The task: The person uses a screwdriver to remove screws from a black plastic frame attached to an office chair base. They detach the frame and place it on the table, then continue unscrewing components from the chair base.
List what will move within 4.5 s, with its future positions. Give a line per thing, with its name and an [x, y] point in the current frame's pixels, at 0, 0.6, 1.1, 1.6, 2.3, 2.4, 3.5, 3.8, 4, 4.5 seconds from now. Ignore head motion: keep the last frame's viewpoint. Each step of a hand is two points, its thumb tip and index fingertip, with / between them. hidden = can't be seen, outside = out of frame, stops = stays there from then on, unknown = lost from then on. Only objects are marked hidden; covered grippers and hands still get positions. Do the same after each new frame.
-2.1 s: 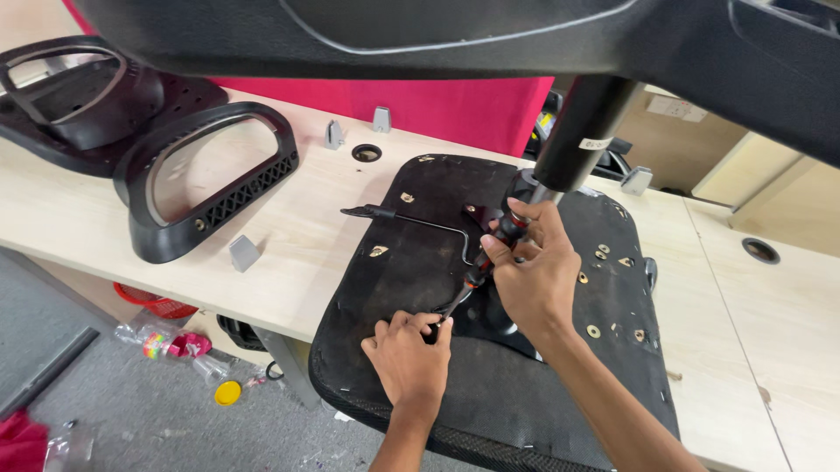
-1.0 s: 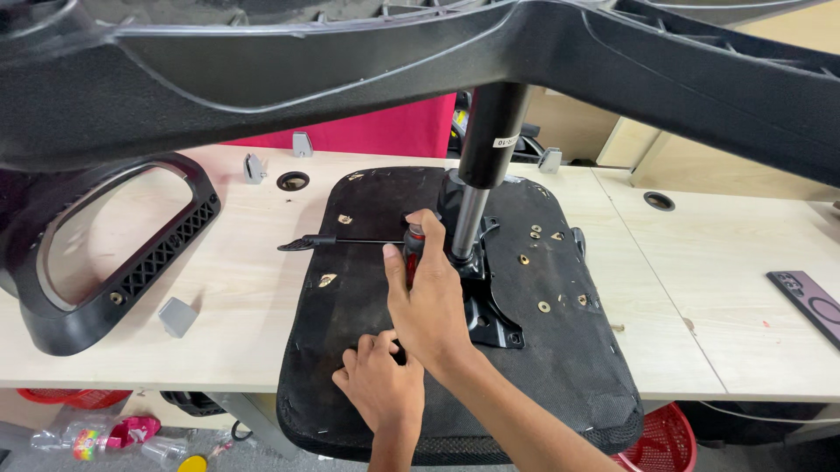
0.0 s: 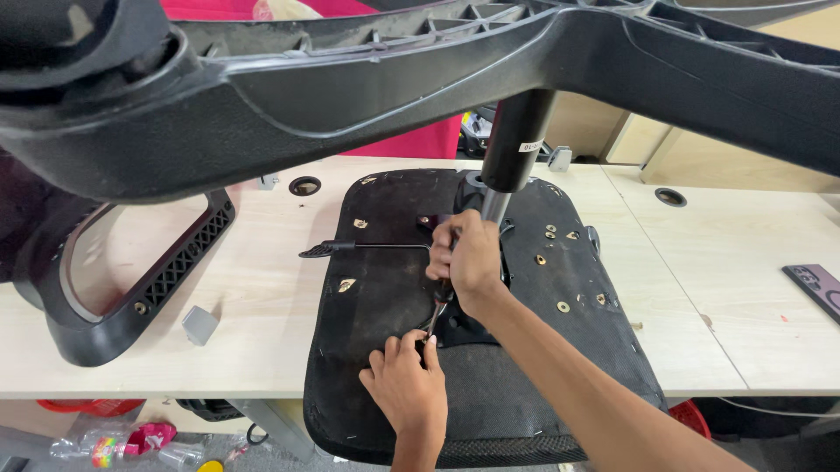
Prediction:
red and black screwdriver: [445, 283] [435, 291] [441, 298] [444, 288] [450, 293] [442, 292] [428, 285] [427, 278] [425, 290] [418, 292]
right hand: [453, 220]/[451, 241] [444, 218]/[426, 243] [432, 231]/[437, 255] [447, 226]/[465, 245] [458, 212]/[468, 237] [437, 222]/[451, 245] [406, 219]/[425, 253] [415, 208]/[422, 245] [400, 227]/[429, 260] [392, 226]/[402, 264]

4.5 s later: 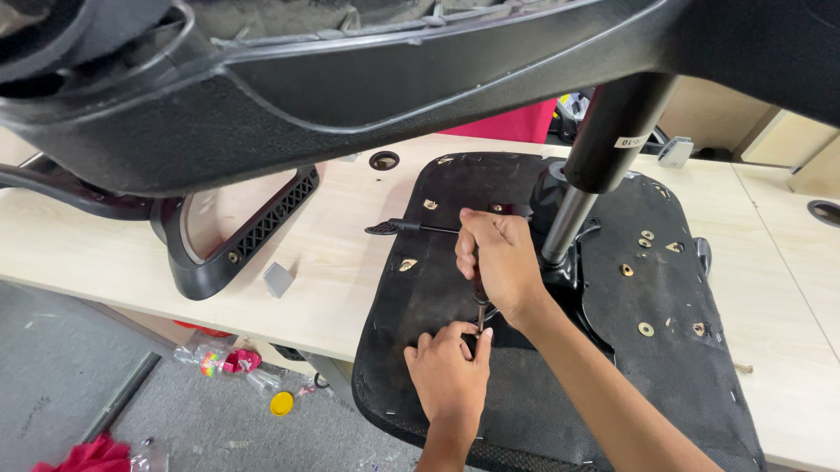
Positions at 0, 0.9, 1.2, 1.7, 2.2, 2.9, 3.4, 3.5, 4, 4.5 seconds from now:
red and black screwdriver: [482, 286] [471, 284] [477, 280] [468, 281] [466, 279] [484, 284] [489, 282] [496, 282] [483, 281] [486, 276]
right hand: [465, 210]/[469, 252] [450, 215]/[454, 259] [471, 195]/[460, 243] [431, 224]/[449, 281] [428, 234]/[444, 286] [472, 216]/[466, 249] [478, 210]/[471, 239] [500, 202]/[489, 227] [463, 193]/[459, 235] [457, 211]/[475, 247]

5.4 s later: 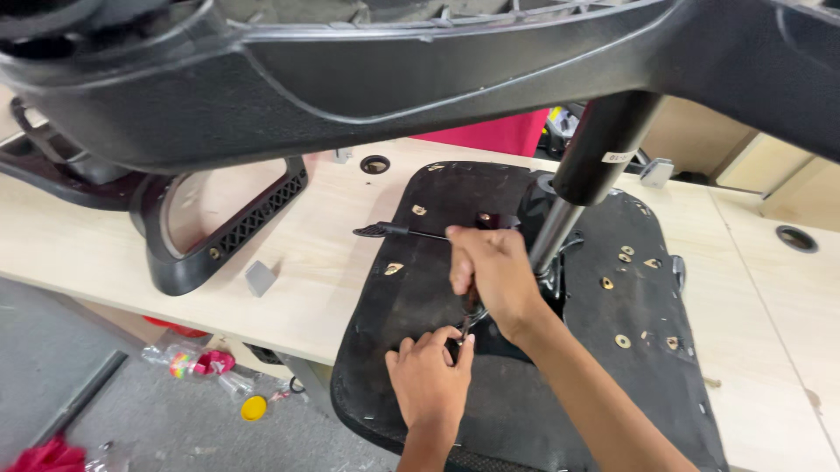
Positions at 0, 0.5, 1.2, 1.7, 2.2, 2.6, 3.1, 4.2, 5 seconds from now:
red and black screwdriver: [472, 294] [489, 297] [474, 293] [474, 292] [470, 297] [481, 294] [482, 294] [486, 291] [488, 285]
right hand: [458, 223]/[465, 271] [492, 218]/[486, 275] [452, 231]/[458, 275] [454, 229]/[465, 268] [445, 234]/[458, 278] [474, 213]/[465, 253] [482, 214]/[473, 260] [494, 207]/[479, 255] [482, 225]/[500, 220]

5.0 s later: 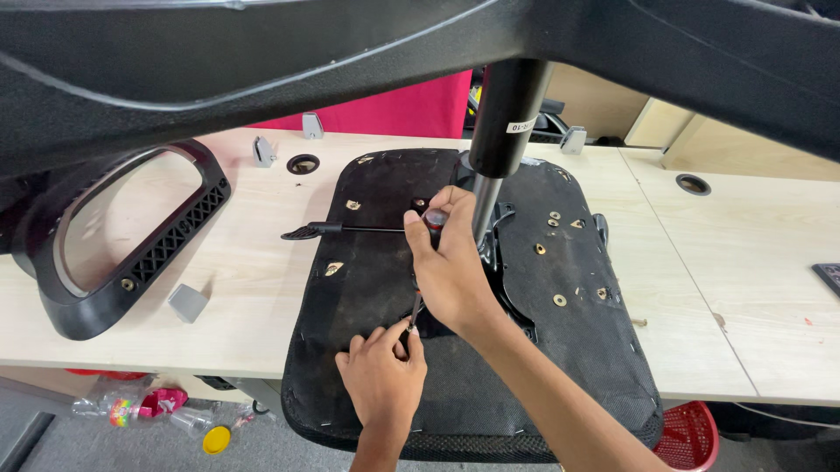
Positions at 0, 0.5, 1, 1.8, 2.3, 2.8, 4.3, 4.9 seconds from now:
red and black screwdriver: [424, 273] [417, 273] [414, 270] [415, 271] [403, 278] [410, 271] [427, 269] [423, 272]
right hand: [409, 215]/[427, 207] [408, 223]/[396, 215] [408, 227]/[398, 200] [403, 230]/[413, 194] [375, 243]/[384, 225] [404, 220]/[388, 213] [421, 226]/[426, 199] [406, 230]/[418, 215]

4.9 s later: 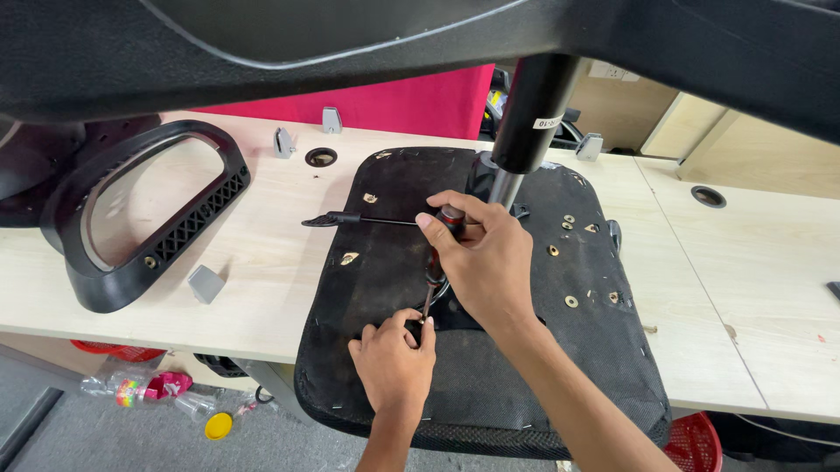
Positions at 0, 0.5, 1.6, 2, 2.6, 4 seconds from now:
right hand: [423, 222]/[435, 208] [423, 226]/[423, 206] [419, 235]/[419, 197] [418, 242]/[414, 204] [420, 231]/[417, 198] [427, 232]/[428, 202]

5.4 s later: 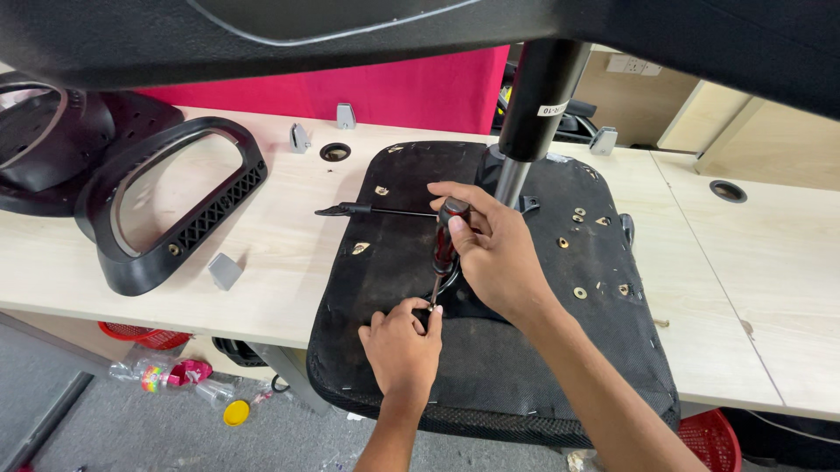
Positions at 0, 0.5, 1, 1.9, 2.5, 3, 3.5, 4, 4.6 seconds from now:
right hand: [448, 222]/[434, 189] [446, 214]/[438, 184] [441, 215]/[431, 185] [436, 214]/[433, 187] [445, 211]/[439, 187] [440, 215]/[435, 185] [431, 212]/[430, 189] stops

